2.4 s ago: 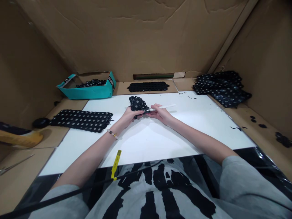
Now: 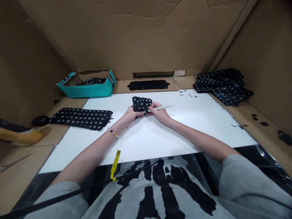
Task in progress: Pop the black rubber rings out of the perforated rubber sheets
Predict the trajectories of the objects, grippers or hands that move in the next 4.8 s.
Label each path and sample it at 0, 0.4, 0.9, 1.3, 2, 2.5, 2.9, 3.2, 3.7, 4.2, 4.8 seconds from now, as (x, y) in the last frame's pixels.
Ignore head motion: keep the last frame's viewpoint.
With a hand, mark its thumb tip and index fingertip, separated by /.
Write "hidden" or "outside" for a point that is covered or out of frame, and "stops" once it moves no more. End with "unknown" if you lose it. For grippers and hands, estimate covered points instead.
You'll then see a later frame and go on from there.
white pen-shaped tool: (162, 108) (161, 106) (163, 106) (162, 106) (162, 106) (169, 98) (161, 107) (161, 107) (160, 107) (158, 109) (160, 108)
right hand: (148, 107)/(152, 110) (149, 105)/(153, 109) (149, 104)/(154, 107) (149, 105)/(153, 109) (150, 105)/(153, 108) (151, 104)/(155, 106) (148, 111)/(148, 110) (149, 111)/(148, 110) (148, 111)/(147, 111) (150, 112)/(148, 113) (153, 112)/(152, 113)

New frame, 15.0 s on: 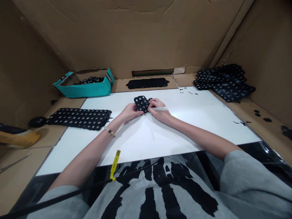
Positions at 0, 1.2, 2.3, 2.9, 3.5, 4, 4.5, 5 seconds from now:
black perforated rubber sheet: (143, 104) (144, 105) (145, 107) (140, 106) (131, 114) (134, 116) (129, 116) (133, 116)
white pen-shaped tool: (159, 109) (160, 107) (157, 109) (165, 91) (171, 99) stops
small black rubber ring: hidden hidden hidden hidden hidden (153, 105) (141, 99) (127, 100)
left hand: (145, 113)/(142, 110) (147, 114)/(146, 109) (147, 112)/(145, 107) (124, 109)/(124, 104) (130, 108)/(130, 105) (155, 108)/(154, 105) (141, 100)/(142, 98) (152, 109)/(151, 107)
right hand: (150, 108)/(150, 110) (150, 108)/(152, 110) (148, 108)/(149, 110) (166, 95)/(163, 93) (148, 108)/(148, 105) (155, 107)/(155, 107) (153, 107)/(155, 108) (154, 110)/(153, 109)

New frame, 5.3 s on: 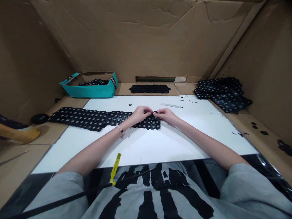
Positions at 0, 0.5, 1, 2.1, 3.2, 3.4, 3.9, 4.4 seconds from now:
small black rubber ring: (155, 113) (154, 114) (156, 113) (127, 102) (130, 100) stops
small black rubber ring: hidden hidden hidden hidden (152, 114) (152, 114) (139, 105) hidden
left hand: (152, 113)/(153, 114) (154, 116)/(152, 114) (154, 115)/(153, 114) (131, 100)/(131, 102) (153, 116)/(150, 115) (154, 116)/(149, 115) (140, 106)/(140, 106) unknown

